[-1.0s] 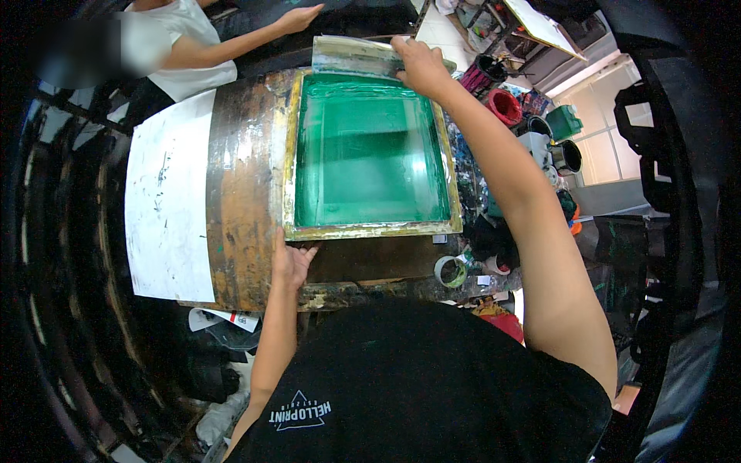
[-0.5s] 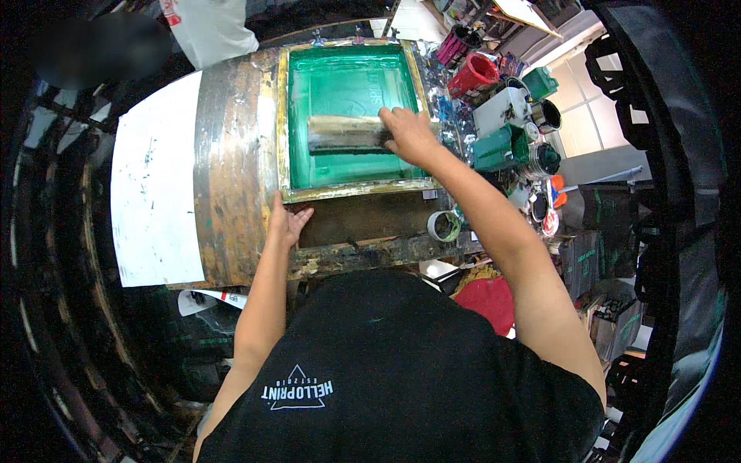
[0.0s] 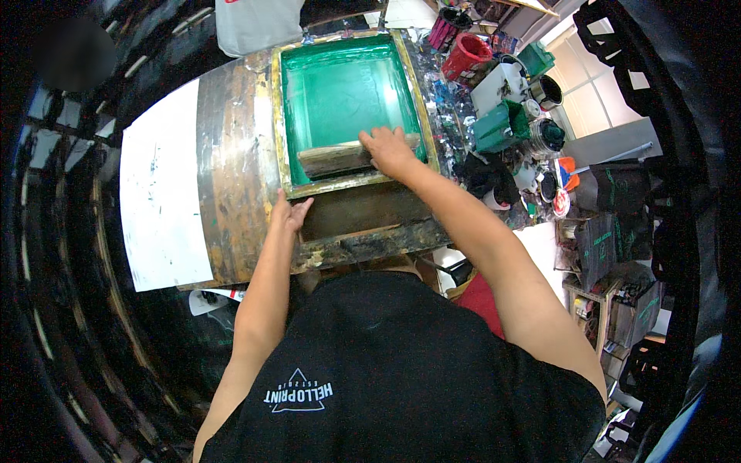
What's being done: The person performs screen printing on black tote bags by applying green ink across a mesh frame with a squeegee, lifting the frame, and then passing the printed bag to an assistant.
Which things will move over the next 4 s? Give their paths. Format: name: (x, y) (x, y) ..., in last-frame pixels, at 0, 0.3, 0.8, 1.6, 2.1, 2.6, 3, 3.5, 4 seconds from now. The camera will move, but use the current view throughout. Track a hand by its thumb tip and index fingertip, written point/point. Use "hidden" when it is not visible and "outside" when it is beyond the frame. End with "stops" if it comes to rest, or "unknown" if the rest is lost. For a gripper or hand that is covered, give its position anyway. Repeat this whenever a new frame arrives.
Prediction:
wooden squeegee: (353, 156) (354, 159) (351, 162) (341, 101) (335, 54) (339, 47) (343, 38) (344, 27) (337, 31)
green-inked screen printing frame: (350, 110) (350, 111) (348, 103) (348, 103) (348, 103) (348, 103) (350, 115) (351, 98) (348, 88)
left hand: (278, 186)/(291, 194) (283, 186)/(294, 200) (316, 181)/(312, 161) (308, 116)/(306, 99) (304, 66)/(301, 53) (302, 175)/(261, 148) (310, 214)/(282, 183) (301, 204)/(270, 178) (294, 193)/(262, 169)
right hand: (375, 154)/(364, 138) (371, 155)/(357, 141) (392, 159)/(381, 145) (381, 103)/(372, 89) (369, 51)/(360, 41) (368, 51)/(364, 31) (373, 46)/(371, 27) (376, 36)/(374, 16) (371, 34)/(366, 16)

